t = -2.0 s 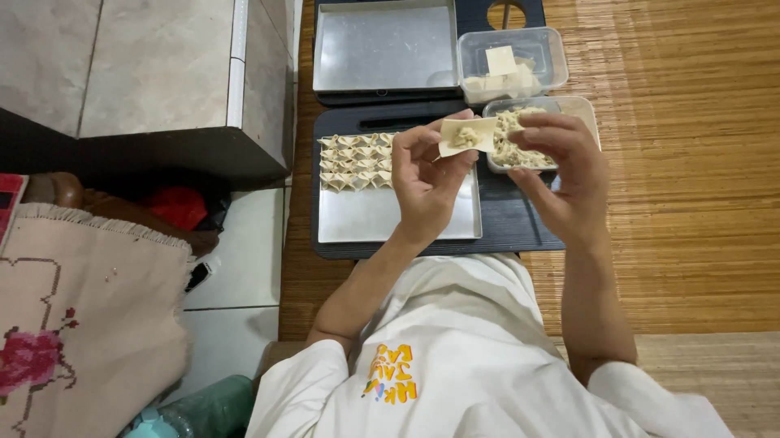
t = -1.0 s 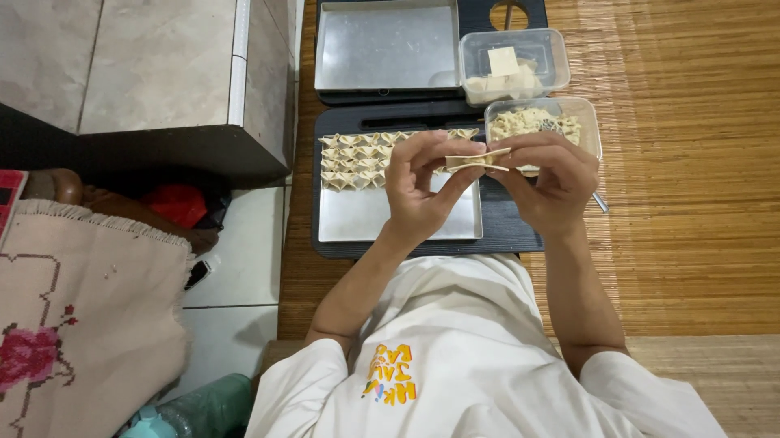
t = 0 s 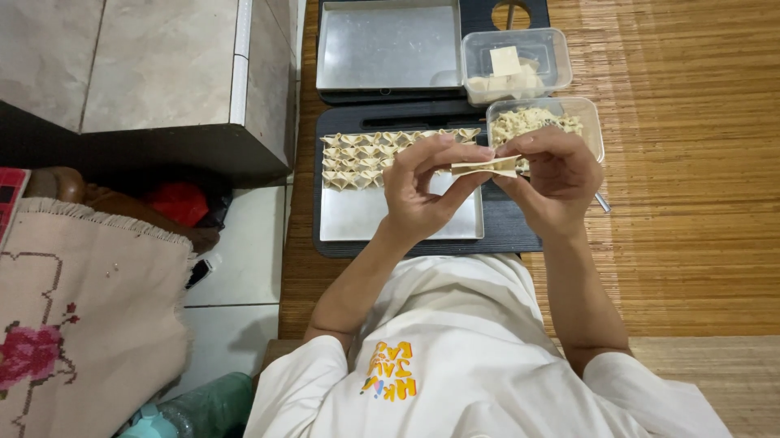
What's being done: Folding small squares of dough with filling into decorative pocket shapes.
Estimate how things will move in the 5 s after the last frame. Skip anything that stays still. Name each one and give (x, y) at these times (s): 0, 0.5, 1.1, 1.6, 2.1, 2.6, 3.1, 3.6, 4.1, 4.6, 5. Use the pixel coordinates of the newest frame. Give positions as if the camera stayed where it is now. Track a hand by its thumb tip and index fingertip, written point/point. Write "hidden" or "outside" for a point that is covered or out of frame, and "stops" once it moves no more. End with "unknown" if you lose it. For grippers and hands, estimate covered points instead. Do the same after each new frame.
dough square with filling: (486, 167) (487, 164) (477, 127) (483, 129) (488, 131) (487, 133) (483, 143) (484, 158) (486, 164) (486, 152) (489, 153)
left hand: (491, 176)/(453, 134) (492, 172)/(450, 122) (488, 150)/(477, 131) (474, 141)/(474, 133) (459, 139)/(464, 135) (500, 171)/(468, 97) (494, 166)/(470, 117) (495, 169)/(471, 121) (492, 175)/(467, 124) (492, 165)/(464, 114) (497, 166)/(470, 111)
right hand: (496, 174)/(523, 147) (518, 171)/(520, 153) (487, 156)/(494, 144) (493, 140)/(506, 127) (507, 133)/(526, 121) (507, 139)/(531, 132) (496, 159)/(516, 139) (495, 159)/(506, 157) (496, 160)/(509, 167) (497, 154)/(507, 152) (497, 155)/(511, 150)

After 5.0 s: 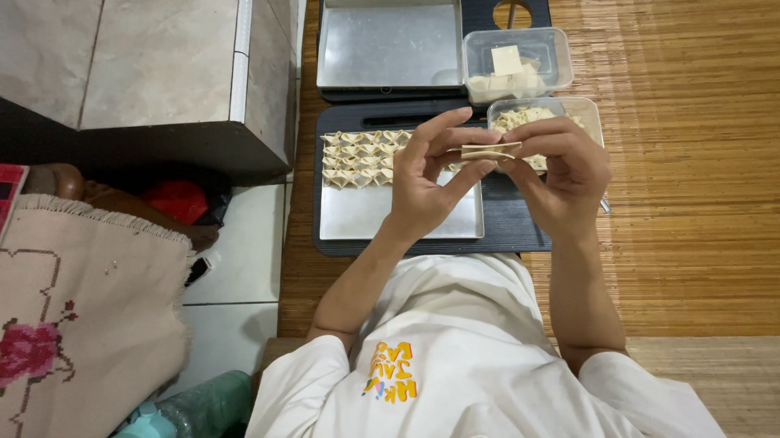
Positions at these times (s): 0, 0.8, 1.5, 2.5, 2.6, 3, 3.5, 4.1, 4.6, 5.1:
dough square with filling: (490, 152) (480, 142) (497, 153) (493, 163) (493, 163) (513, 150) (504, 132) (503, 128) (495, 142) (489, 150)
left hand: (497, 166)/(471, 110) (484, 154)/(457, 103) (497, 163)/(480, 120) (493, 167)/(498, 144) (493, 167)/(498, 144) (508, 192)/(503, 145) (499, 165)/(499, 152) (495, 156)/(490, 151) (468, 137)/(491, 118) (465, 142)/(483, 128)
right hand: (497, 154)/(512, 150) (496, 158)/(526, 133) (512, 150)/(548, 160) (491, 170)/(536, 172) (492, 170)/(536, 173) (522, 143)/(563, 145) (494, 176)/(513, 137) (526, 135)/(521, 133) (513, 133)/(515, 134) (509, 145)/(513, 139)

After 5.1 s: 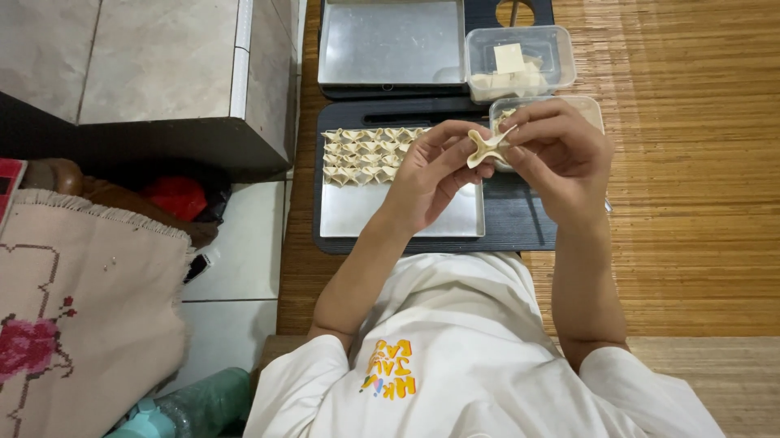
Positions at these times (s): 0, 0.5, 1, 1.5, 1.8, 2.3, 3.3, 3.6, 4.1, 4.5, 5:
dough square with filling: (489, 148) (490, 144) (491, 138) (493, 150) (503, 152) (513, 168) (505, 163) (507, 160) (513, 158) (511, 168) (492, 152)
left hand: (466, 141)/(483, 127) (466, 144)/(484, 127) (469, 137)/(484, 123) (474, 151)/(482, 132) (487, 160)/(491, 142) (505, 178)/(501, 159) (497, 171)/(455, 146) (500, 169)/(458, 154) (491, 179)/(451, 151) (507, 180)/(480, 146) (487, 160)/(458, 141)
right hand: (509, 144)/(513, 138) (510, 146)/(519, 127) (502, 143)/(508, 135) (486, 168)/(498, 141) (503, 158)/(512, 139) (507, 173)/(514, 157) (507, 169)/(513, 153) (513, 159)/(524, 141) (510, 160)/(526, 149) (511, 169)/(519, 152) (489, 180)/(514, 154)

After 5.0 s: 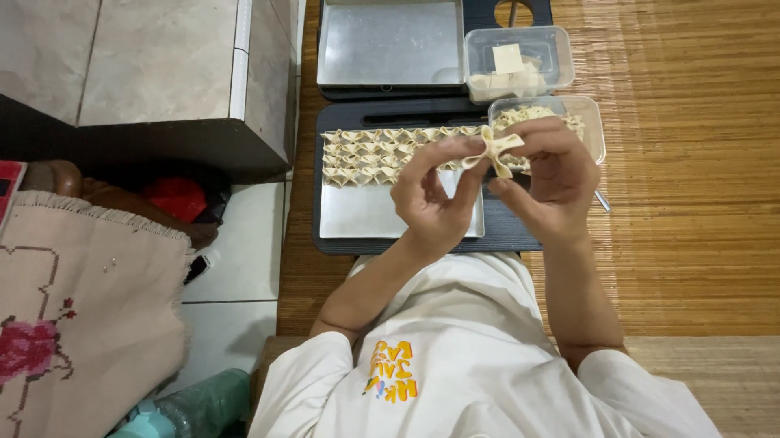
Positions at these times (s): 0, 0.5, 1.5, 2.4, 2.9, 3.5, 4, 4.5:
dough square with filling: (492, 150) (503, 156) (489, 147) (478, 145) (489, 148) (493, 157) (497, 148) (494, 165)
left hand: (487, 158)/(458, 139) (496, 166)/(469, 129) (479, 165)/(451, 142) (474, 155)/(447, 134) (476, 168)/(440, 139) (491, 162)/(467, 142) (490, 171)/(459, 145) (488, 172)/(458, 130)
right hand: (489, 177)/(514, 152) (501, 157)/(508, 146) (484, 153)/(499, 146) (488, 169)/(515, 148) (494, 155)/(502, 145) (500, 161)/(499, 148) (495, 156)/(509, 146) (493, 165)/(498, 154)

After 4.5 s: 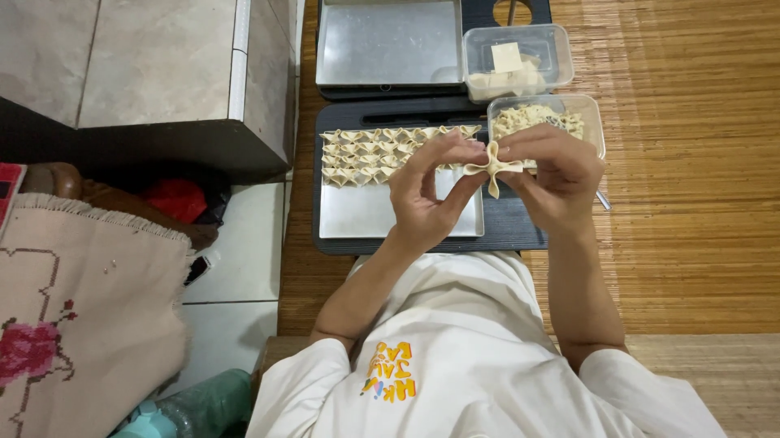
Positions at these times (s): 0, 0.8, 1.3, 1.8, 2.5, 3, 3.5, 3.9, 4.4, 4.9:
dough square with filling: (494, 167) (491, 146) (483, 158) (476, 147) (484, 156) (483, 146) (481, 155) (463, 144) (485, 155) (484, 156)
left hand: (488, 174)/(457, 132) (484, 173)/(455, 140) (479, 164)/(451, 133) (472, 158)/(442, 137) (480, 166)/(447, 127) (475, 161)/(448, 137) (476, 162)/(443, 124) (460, 155)/(421, 126) (475, 166)/(438, 123) (478, 164)/(434, 122)
right hand: (493, 166)/(498, 155) (492, 152)/(498, 142) (489, 160)/(491, 149) (472, 167)/(488, 152) (488, 157)/(489, 147) (479, 160)/(492, 145) (487, 160)/(489, 149) (475, 170)/(492, 146) (489, 160)/(498, 150) (493, 158)/(495, 143)

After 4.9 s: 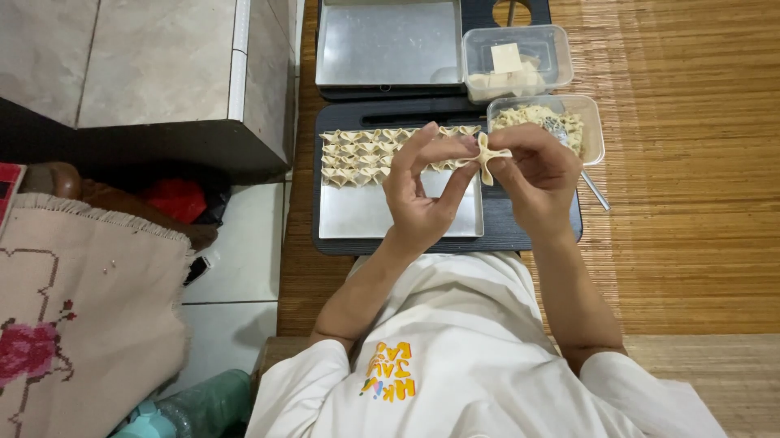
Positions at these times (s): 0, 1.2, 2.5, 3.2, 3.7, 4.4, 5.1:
dough square with filling: (485, 156) (458, 145) (419, 176) (425, 172) stops
plain dough square: (506, 57) (506, 57) (506, 57) (506, 57) (506, 57) (521, 50) (510, 58)
left hand: (479, 163)/(435, 122) (399, 148)/(352, 112) (377, 156)/(374, 142) (468, 111)/(472, 87) (502, 75)/(506, 58) (515, 66)/(518, 49) (476, 68)/(485, 65)
right hand: (494, 158)/(496, 142) (454, 155)/(454, 144) (434, 177)/(434, 169) (450, 181)/(449, 166) (452, 190)/(449, 178) (452, 189)/(448, 177) (515, 125)/(529, 101)

